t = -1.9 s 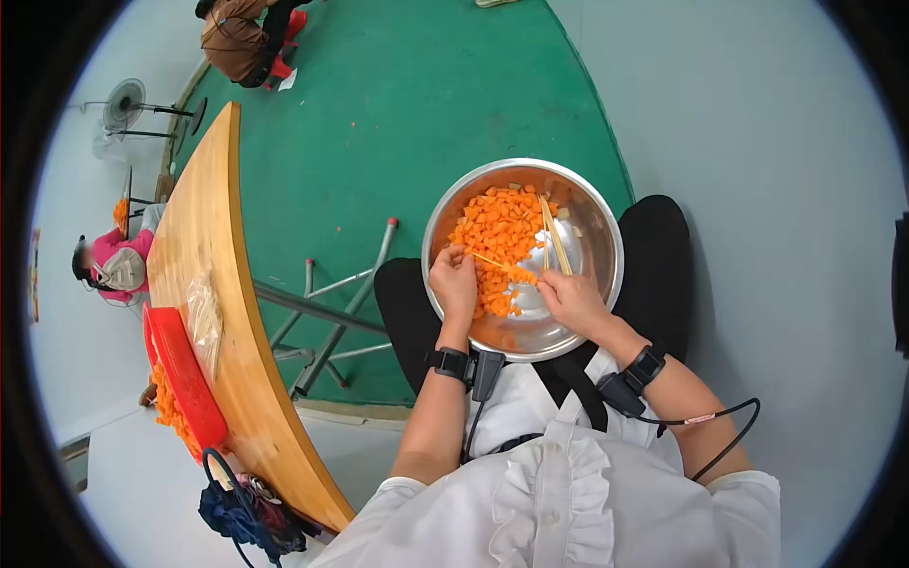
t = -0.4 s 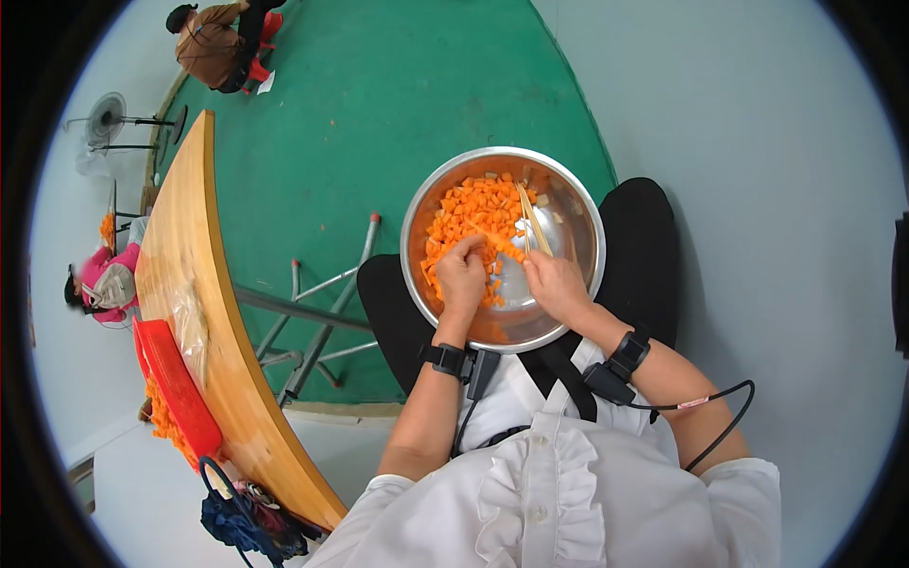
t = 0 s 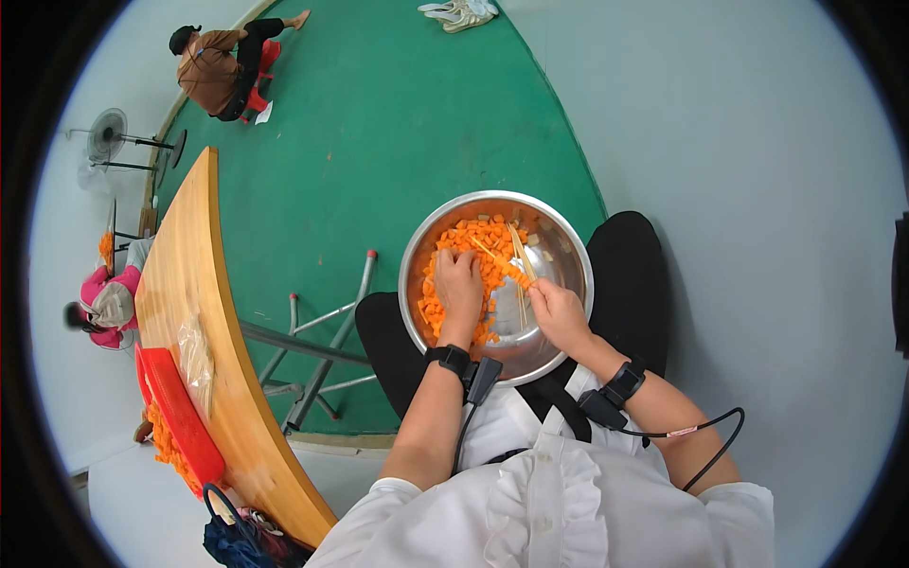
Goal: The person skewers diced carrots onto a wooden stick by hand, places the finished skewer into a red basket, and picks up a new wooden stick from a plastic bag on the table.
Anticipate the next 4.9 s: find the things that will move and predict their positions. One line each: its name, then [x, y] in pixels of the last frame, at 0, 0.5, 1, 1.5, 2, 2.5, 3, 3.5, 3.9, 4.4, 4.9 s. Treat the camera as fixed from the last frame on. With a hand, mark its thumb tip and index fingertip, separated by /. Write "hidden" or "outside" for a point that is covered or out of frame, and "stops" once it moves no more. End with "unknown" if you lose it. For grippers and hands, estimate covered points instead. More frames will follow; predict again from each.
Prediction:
wooden skewer with carrot cubes: [508, 268] [489, 291] [488, 294] [487, 292] [486, 295] [485, 297] [488, 299] [490, 302] [486, 305] [485, 299] [496, 284]
diced carrot piece: hidden [445, 271] [443, 274] [445, 271] [446, 276] [445, 279] [447, 283] [446, 285] [444, 289] [470, 291] hidden
left hand: [474, 262]/[470, 253] [444, 273]/[439, 262] [445, 278]/[438, 269] [444, 278]/[440, 270] [444, 281]/[439, 273] [444, 284]/[441, 275] [449, 287]/[445, 277] [451, 290]/[445, 282] [446, 295]/[441, 286] [466, 301]/[465, 286] [428, 300]/[427, 278]
right hand: [532, 289]/[535, 296] [518, 307]/[522, 310] [518, 309]/[524, 312] [517, 310]/[523, 312] [517, 312]/[524, 316] [517, 312]/[524, 317] [518, 314]/[524, 317] [517, 314]/[523, 319] [513, 320]/[518, 326] [511, 313]/[519, 316] [520, 301]/[524, 307]

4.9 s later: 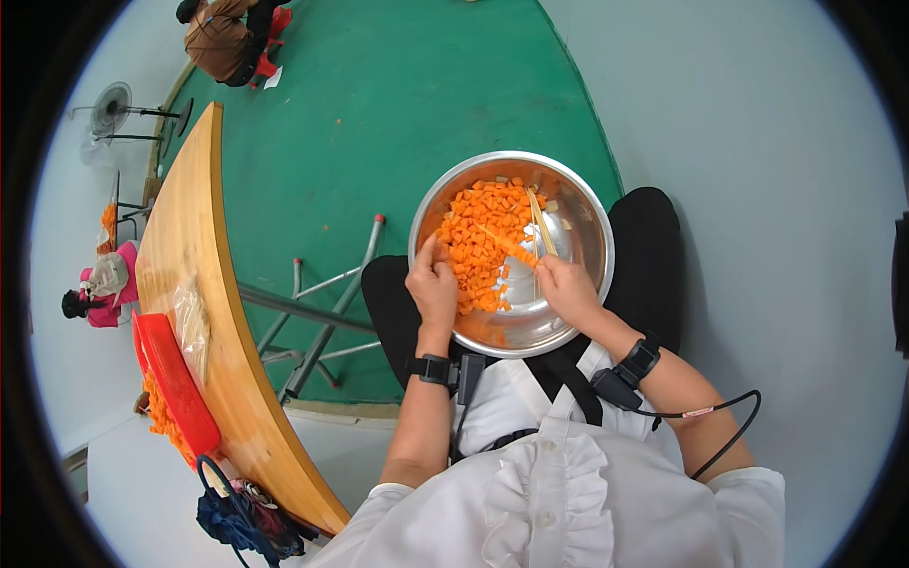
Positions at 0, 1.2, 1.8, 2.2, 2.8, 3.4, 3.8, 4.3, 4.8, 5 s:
wooden skewer with carrot cubes: [513, 248] [500, 264] [497, 266] [498, 267] [502, 267] [498, 263] [494, 268] [497, 267] stops
diced carrot piece: hidden [450, 246] [450, 245] [455, 247] [462, 247] [458, 240] [456, 244] [457, 248] [464, 249] [484, 251]
left hand: [440, 262]/[440, 239] [450, 249]/[447, 240] [451, 248]/[448, 239] [456, 251]/[452, 240] [458, 250]/[457, 239] [452, 239]/[450, 227] [452, 244]/[450, 237] [456, 246]/[453, 242] [461, 252]/[459, 244] [479, 254]/[478, 245]
right hand: [538, 267]/[541, 274] [530, 279]/[536, 284] [530, 282]/[537, 286] [530, 283]/[536, 286] [529, 285]/[531, 283] [528, 282]/[533, 282] [523, 287]/[531, 290] [526, 288]/[533, 291] [529, 288]/[533, 288] [527, 286]/[523, 271]

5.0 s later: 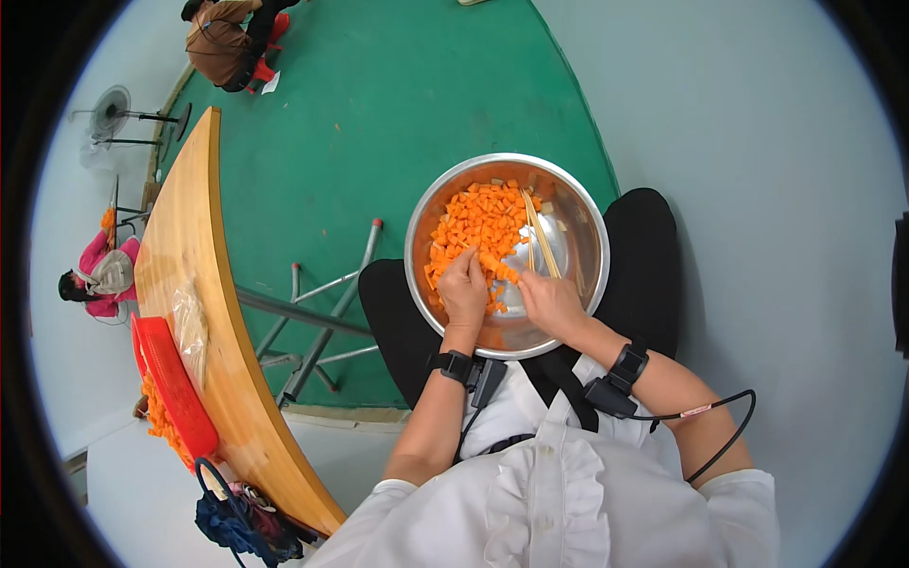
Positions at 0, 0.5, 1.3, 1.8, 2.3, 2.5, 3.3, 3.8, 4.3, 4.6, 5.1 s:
wooden skewer with carrot cubes: [497, 267] [501, 262] [512, 247] [504, 255] [501, 261] stops
left hand: [474, 256]/[473, 247] [474, 253]/[475, 241] [457, 268]/[454, 251] [461, 276]/[459, 263] [456, 259]/[452, 248] [454, 255]/[449, 250] [451, 248]/[453, 239] stops
right hand: [522, 287]/[518, 273] [525, 281]/[530, 283] [541, 264]/[545, 274] [534, 271]/[536, 277] [531, 276]/[535, 284] stops

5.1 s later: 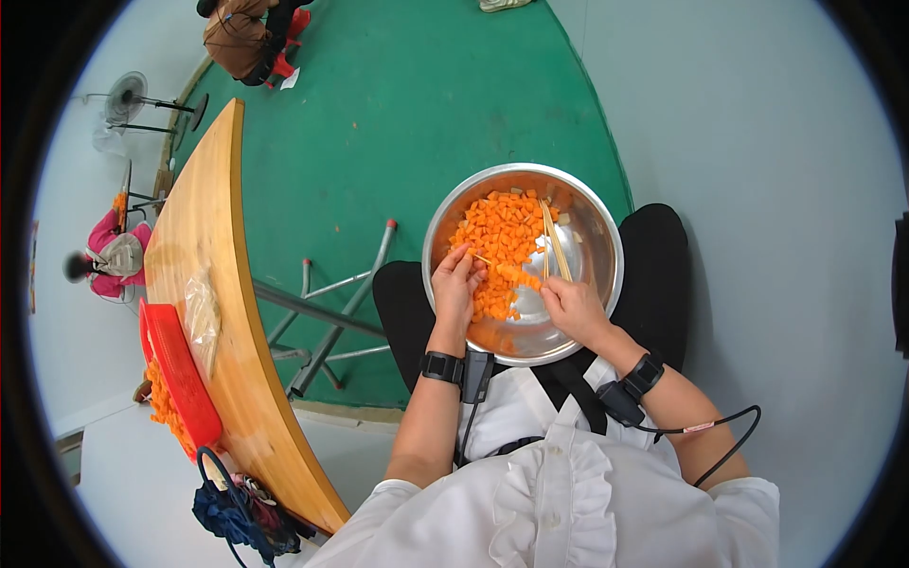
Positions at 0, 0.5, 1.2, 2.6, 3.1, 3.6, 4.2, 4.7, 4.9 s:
wooden skewer with carrot cubes: [513, 273] [512, 273] [513, 272] [510, 277] [501, 275] [502, 279] [502, 268] [532, 243] [529, 247]
left hand: [466, 253]/[468, 242] [468, 254]/[470, 247] [462, 252]/[468, 247] [468, 257]/[474, 252] [456, 246]/[471, 240] [461, 253]/[473, 246] [465, 252]/[488, 240] [450, 254]/[448, 245] [476, 284]/[473, 282]
right hand: [545, 291]/[551, 298] [545, 290]/[551, 297] [545, 290]/[550, 297] [543, 294]/[549, 300] [535, 298]/[538, 300] [534, 300]/[544, 304] [538, 287]/[543, 289] [560, 268]/[559, 275] [558, 272]/[561, 278]

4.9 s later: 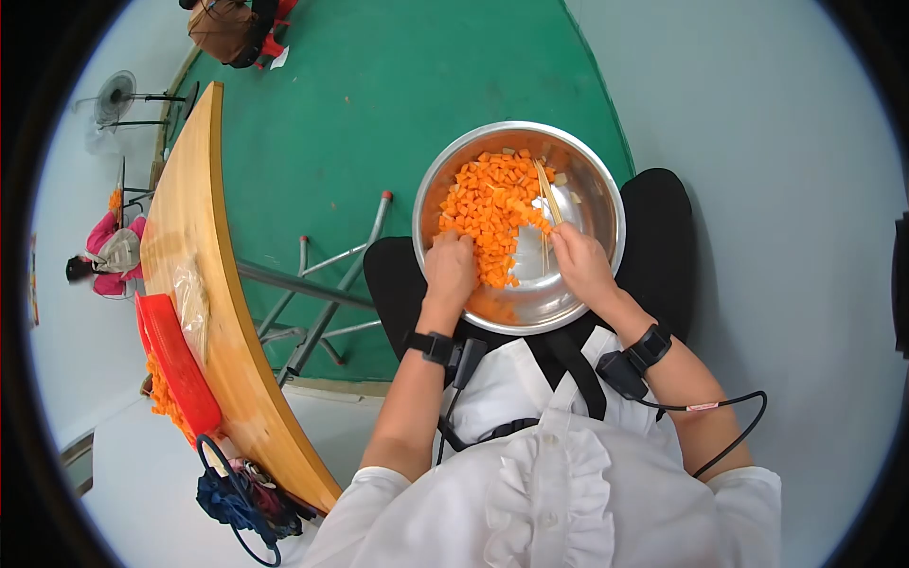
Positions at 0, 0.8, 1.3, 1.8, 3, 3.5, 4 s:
wooden skewer with carrot cubes: [523, 210] [499, 240] stops
left hand: [468, 250]/[466, 249] [461, 227]/[461, 217] [461, 226]/[461, 220] [463, 227]/[461, 220] [465, 228]/[464, 219] [463, 230]/[462, 219] [465, 239]/[470, 218]
right hand: [554, 236]/[558, 243] [537, 259]/[545, 261] [538, 261]/[546, 262] [538, 257]/[548, 262] [538, 260]/[547, 265] [535, 263]/[536, 270] [533, 264]/[540, 269]

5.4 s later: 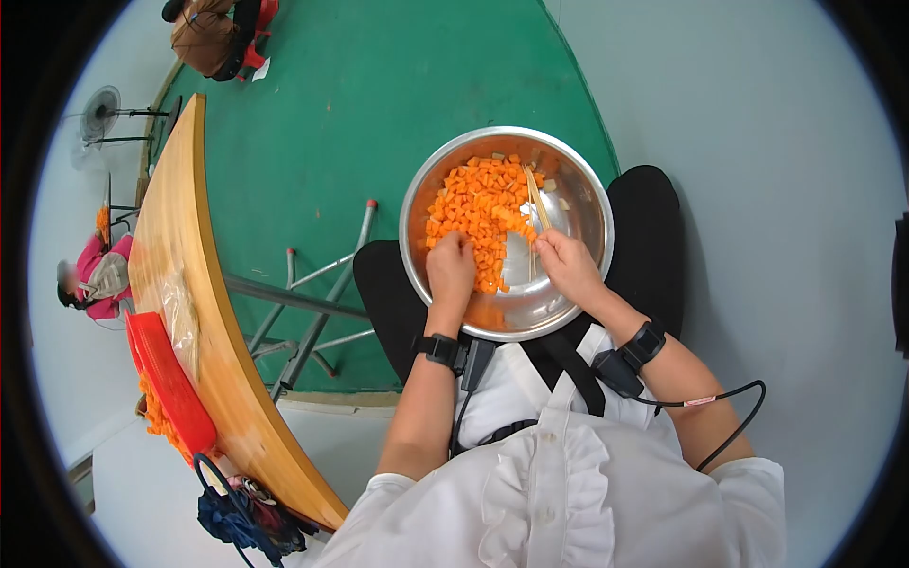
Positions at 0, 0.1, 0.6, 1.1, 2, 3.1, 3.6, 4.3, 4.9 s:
wooden skewer with carrot cubes: [511, 220] [509, 222] [488, 246] [486, 247] [490, 250] [521, 207] [507, 217] [489, 244] [504, 220]
left hand: [467, 243]/[463, 234] [450, 239]/[448, 233] [444, 233]/[444, 225] [446, 233]/[444, 225] [451, 238]/[453, 228] [467, 240]/[465, 227] [468, 244]/[461, 238] [443, 236]/[443, 227] [463, 240]/[457, 230]
right hand: [539, 241]/[537, 250] [538, 243]/[537, 253] [526, 262]/[532, 268] [524, 263]/[531, 268] [525, 267]/[524, 279] [548, 230]/[555, 237] [542, 241]/[548, 245] [531, 257]/[539, 259] [541, 241]/[546, 247]

